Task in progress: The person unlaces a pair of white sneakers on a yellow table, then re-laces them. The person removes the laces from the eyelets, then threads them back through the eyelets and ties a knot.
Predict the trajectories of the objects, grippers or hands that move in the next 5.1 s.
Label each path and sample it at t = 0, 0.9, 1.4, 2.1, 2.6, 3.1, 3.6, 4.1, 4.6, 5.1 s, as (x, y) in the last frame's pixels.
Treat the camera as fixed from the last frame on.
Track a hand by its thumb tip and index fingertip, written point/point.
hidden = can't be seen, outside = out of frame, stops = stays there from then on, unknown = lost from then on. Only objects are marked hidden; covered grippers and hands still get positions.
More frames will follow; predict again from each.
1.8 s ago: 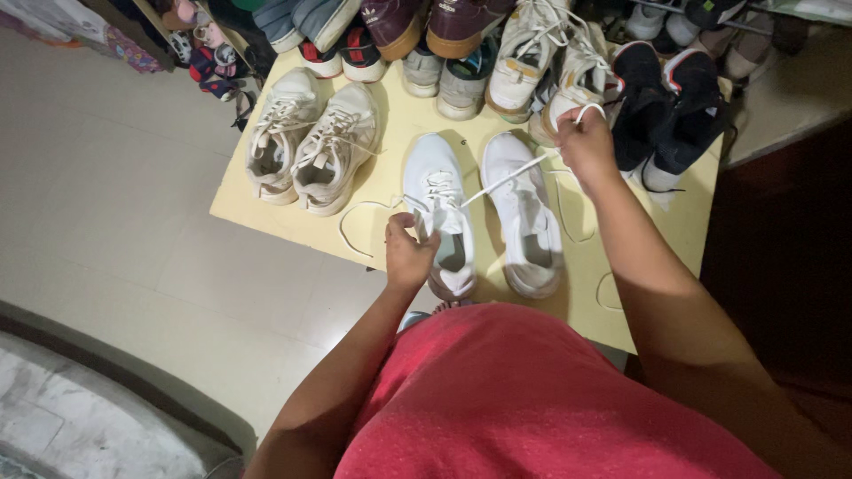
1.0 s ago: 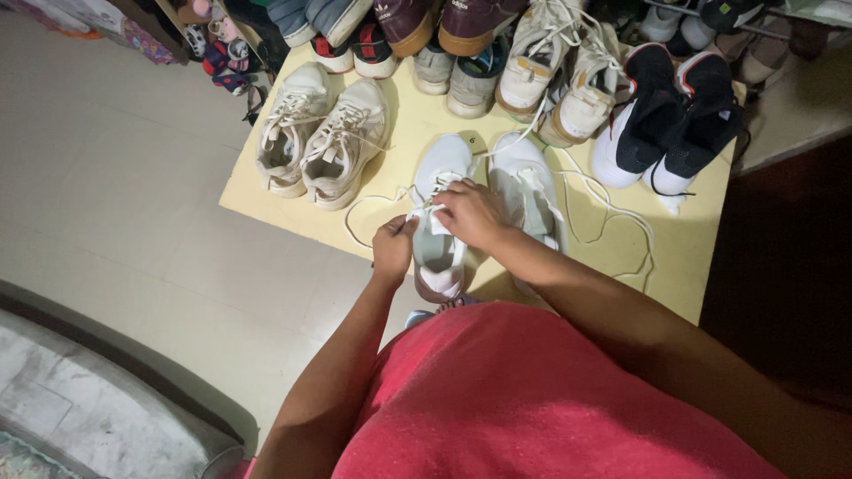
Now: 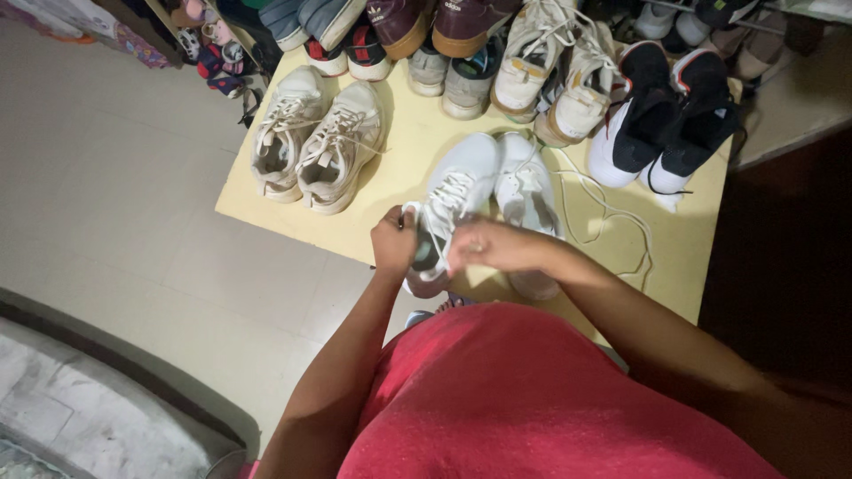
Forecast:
white sneaker: (449, 213) (435, 210) (435, 212) (437, 213) (432, 217) (438, 216) (437, 213) (441, 215) (442, 212) (443, 206)
white shoelace: (449, 200) (435, 190) (433, 188) (439, 196) (436, 197) (439, 195) (444, 195) (449, 199) (443, 193) (448, 191)
left hand: (410, 209)/(408, 212) (401, 207)/(401, 211) (446, 212)/(441, 202) (450, 213)/(439, 206) (438, 208)/(437, 209) (450, 208)/(435, 194) (436, 203)/(434, 199) (452, 211)/(454, 201) (425, 204)/(425, 199) (442, 202)/(443, 194)
right hand: (450, 266)/(450, 271) (465, 284)/(448, 285) (462, 210)/(466, 207) (470, 199)/(473, 200) (463, 197)/(462, 193) (467, 203)/(466, 200) (471, 204)/(473, 204) stops

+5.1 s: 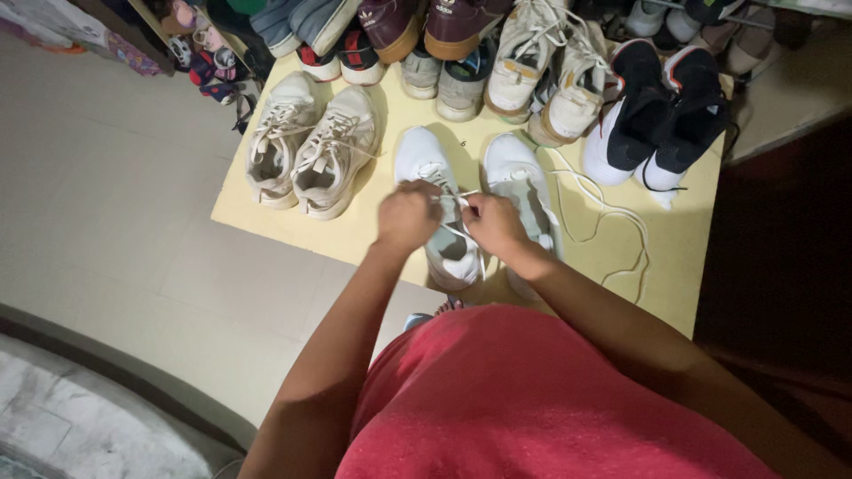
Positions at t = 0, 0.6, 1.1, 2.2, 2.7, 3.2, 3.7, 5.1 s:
white shoelace: (441, 194) (428, 191) (426, 198) (428, 198) (432, 203) (461, 201) (440, 200) (446, 192)
left hand: (436, 206)/(436, 197) (425, 220)/(436, 214) (479, 267)/(487, 257) (407, 213)/(407, 206) (401, 211)/(403, 204) (401, 210)/(400, 203) (414, 215)/(424, 205) (432, 225)/(428, 225)
right hand: (463, 208)/(466, 209) (455, 206)/(461, 208) (446, 223)/(444, 200) (446, 215)/(438, 209) (454, 221)/(453, 223) (633, 109)/(626, 130) (445, 216)/(459, 223) (473, 210)/(479, 211)

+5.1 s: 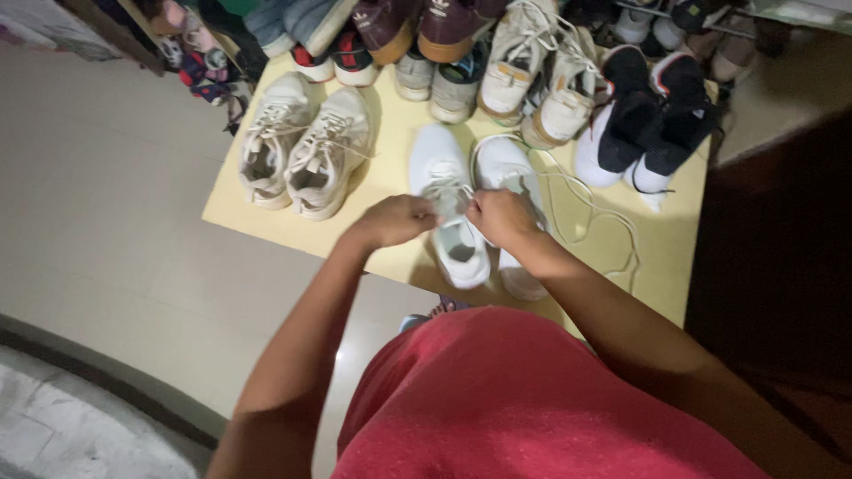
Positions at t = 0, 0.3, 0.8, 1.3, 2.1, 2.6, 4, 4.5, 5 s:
white shoelace: (446, 190) (431, 186) (431, 192) (445, 192) (422, 196) (436, 189) (432, 186) (433, 191) (400, 182)
left hand: (431, 223)/(427, 223) (354, 163)/(348, 172) (415, 220)/(386, 219) (426, 209)/(414, 196) (404, 201)/(400, 194) (438, 204)/(444, 199) (406, 185)/(406, 156) (436, 223)/(441, 221) (327, 120)/(299, 116)
right hand: (472, 208)/(478, 210) (475, 210)/(482, 212) (459, 212)/(481, 188) (468, 217)/(472, 201) (468, 211)/(477, 202) (465, 211)/(470, 204) (471, 209)/(476, 202) (469, 212)/(473, 210) (462, 215)/(469, 208)

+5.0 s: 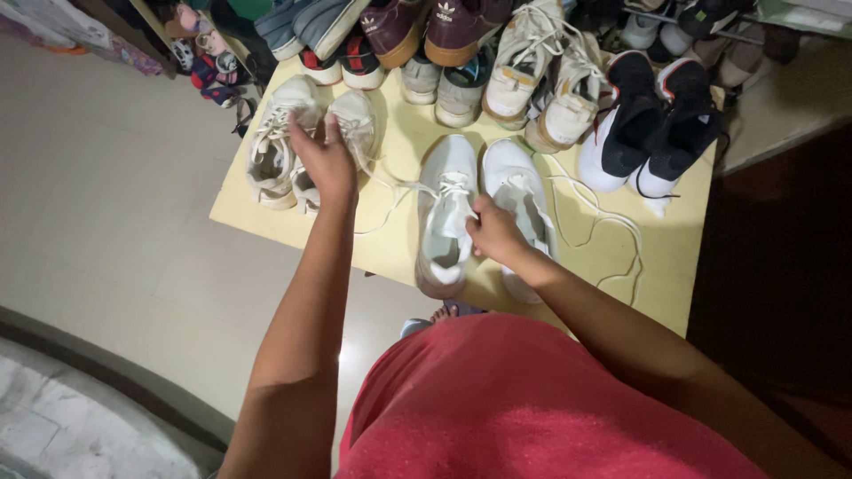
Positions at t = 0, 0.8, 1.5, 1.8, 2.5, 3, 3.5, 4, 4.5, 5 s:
white shoelace: (406, 185) (425, 188) (437, 191) (435, 183) (441, 180) (440, 190) (431, 188) (420, 190) (425, 187) (418, 177)
left hand: (335, 123)/(308, 119) (433, 203)/(431, 201) (427, 199)/(426, 195) (407, 197)/(409, 191) (411, 193)/(410, 189) (425, 208)/(424, 204) (462, 211)/(460, 202) (394, 186)/(389, 186) (442, 198)/(435, 194) (344, 173)/(348, 166)
right hand: (468, 219)/(475, 212) (444, 212)/(448, 192) (459, 212)/(470, 209) (461, 212)/(459, 212) (486, 189)/(479, 186) (461, 217)/(480, 209) (474, 221)/(481, 210) (468, 209)/(478, 203) (457, 217)/(467, 210) (484, 204)/(492, 201)

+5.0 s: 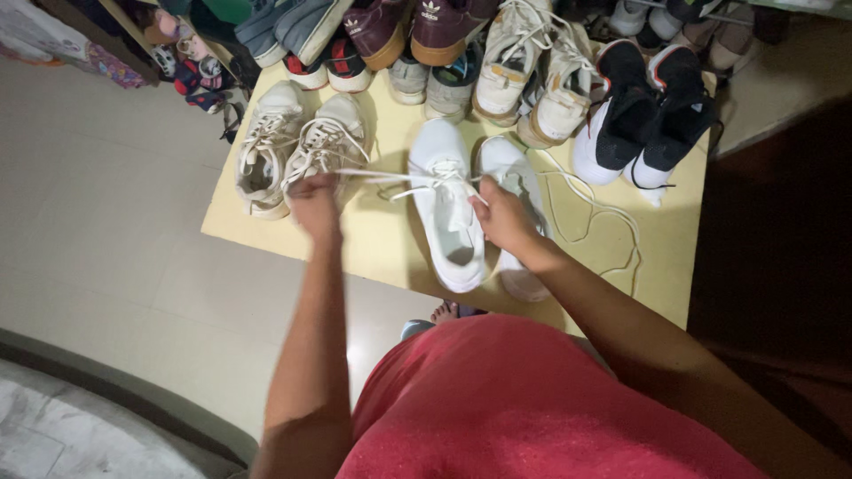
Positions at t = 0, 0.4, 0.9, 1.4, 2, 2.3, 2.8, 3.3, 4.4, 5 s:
white sneaker: (446, 208) (438, 217) (445, 215) (438, 222) (440, 226) (435, 222) (435, 211) (439, 211) (443, 209) (411, 214)
white shoelace: (406, 180) (407, 180) (405, 187) (407, 188) (416, 191) (425, 193) (418, 188) (429, 186) (421, 182) (463, 188)
left hand: (331, 179)/(335, 172) (443, 213)/(438, 197) (323, 176)/(320, 180) (419, 211)/(415, 203) (411, 205)/(404, 204) (398, 203)/(394, 201) (401, 204)/(398, 199) (415, 204)/(414, 198) (411, 200)/(409, 190) (382, 200)/(378, 200)
right hand: (473, 203)/(482, 200) (451, 215)/(456, 201) (465, 210)/(476, 209) (447, 232)/(456, 232) (446, 216)/(441, 214) (466, 204)/(460, 211) (431, 230)/(429, 228) (438, 210)/(446, 215) (431, 204)/(433, 203) (550, 163)/(549, 156)

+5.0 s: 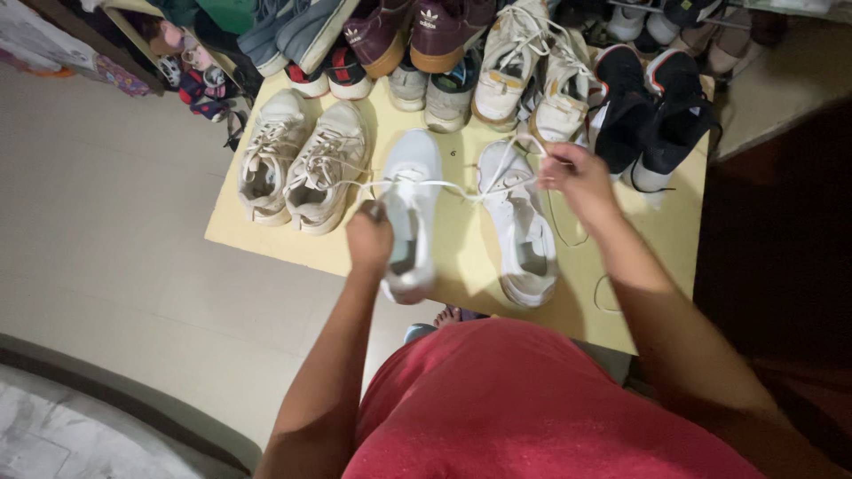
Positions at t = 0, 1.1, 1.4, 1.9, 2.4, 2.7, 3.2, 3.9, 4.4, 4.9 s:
white sneaker: (409, 217) (432, 227) (432, 225) (427, 221) (433, 214) (439, 229) (434, 226) (437, 219) (440, 215) (444, 218)
white shoelace: (459, 190) (450, 189) (445, 192) (418, 192) (442, 186) (443, 193) (429, 190) (440, 187) (381, 179) (397, 185)
left hand: (379, 204)/(375, 204) (427, 190)/(425, 190) (431, 202)/(428, 192) (388, 194)/(376, 181) (433, 187)/(425, 181) (429, 209)/(430, 206) (412, 209)/(412, 192) (442, 200)/(434, 188) (343, 186)/(343, 178) (437, 199)/(436, 180)
right hand: (545, 163)/(545, 156) (452, 222)/(454, 211) (449, 225)/(451, 214) (455, 213)/(455, 204) (456, 214)/(459, 204) (478, 205)/(483, 191) (458, 221)/(461, 214) (457, 221)/(463, 212) (476, 209)/(483, 197) (465, 213)/(471, 205)

